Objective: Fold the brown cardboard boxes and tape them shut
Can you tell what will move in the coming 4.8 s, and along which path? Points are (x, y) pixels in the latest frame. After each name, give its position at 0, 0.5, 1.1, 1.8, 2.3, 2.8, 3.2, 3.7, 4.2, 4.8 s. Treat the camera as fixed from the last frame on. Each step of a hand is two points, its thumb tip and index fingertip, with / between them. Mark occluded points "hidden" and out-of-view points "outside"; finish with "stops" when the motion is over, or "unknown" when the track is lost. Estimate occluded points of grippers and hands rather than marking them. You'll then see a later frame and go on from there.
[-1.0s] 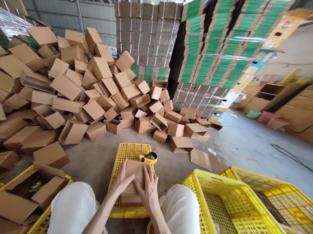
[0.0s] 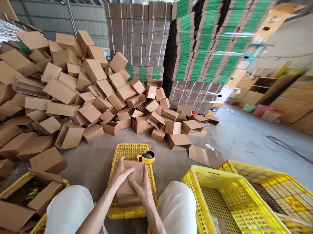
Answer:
left hand: (131, 168)/(124, 156) (130, 173)/(122, 157) (133, 169)/(124, 153) (134, 167)/(129, 161) (131, 162)/(130, 162) stops
right hand: (132, 178)/(144, 164) (132, 178)/(144, 164) (132, 178)/(144, 165) (133, 178)/(144, 165) (139, 172)/(141, 162) unknown

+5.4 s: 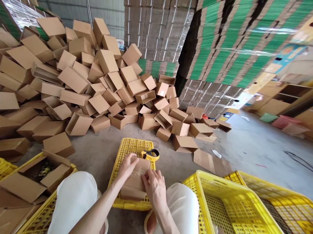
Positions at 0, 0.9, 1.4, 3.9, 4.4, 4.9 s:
taped brown cardboard box: (135, 179) (135, 179) (134, 179) (134, 185) stops
left hand: (137, 159)/(136, 156) (136, 158)/(136, 156) (133, 155)/(136, 157) (115, 179)/(115, 175) (121, 187)/(121, 174) (147, 201)/(147, 185)
right hand: (145, 175)/(146, 179) (142, 173)/(143, 174) (134, 171)/(135, 170) (135, 185)/(135, 175) (156, 177)/(151, 177) (162, 177)/(151, 176)

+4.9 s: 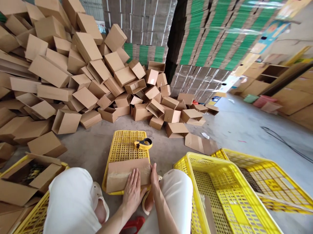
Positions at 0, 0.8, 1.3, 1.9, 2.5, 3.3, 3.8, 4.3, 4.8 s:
left hand: (142, 185)/(140, 171) (136, 171)/(136, 170) (133, 175)/(136, 172) (134, 175)/(137, 170) (138, 172)/(137, 169) (142, 174)/(140, 168) stops

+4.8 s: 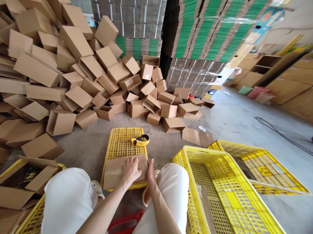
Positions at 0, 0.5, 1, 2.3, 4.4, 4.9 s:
left hand: (139, 170)/(138, 164) (139, 170)/(138, 164) (140, 169)/(138, 161) (116, 189)/(116, 175) (112, 172)/(107, 169) (112, 171)/(110, 168)
right hand: (152, 157)/(142, 159) (153, 157)/(142, 158) (154, 157)/(142, 158) (146, 157)/(142, 161) stops

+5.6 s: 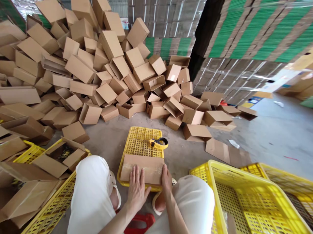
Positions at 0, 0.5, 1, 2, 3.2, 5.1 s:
left hand: (147, 185)/(143, 169) (127, 169)/(125, 161) (127, 160)/(126, 160) (126, 164)/(125, 160) (156, 176)/(159, 166) (131, 170)/(128, 159)

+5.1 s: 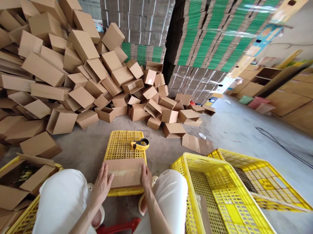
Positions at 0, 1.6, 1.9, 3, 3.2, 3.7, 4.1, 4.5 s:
taped brown cardboard box: (125, 173) (120, 188) (122, 180) (122, 178) (123, 177) (121, 178) stops
right hand: (143, 163)/(140, 165) (129, 186)/(136, 166) (130, 180)/(137, 160) (130, 155)/(128, 160) stops

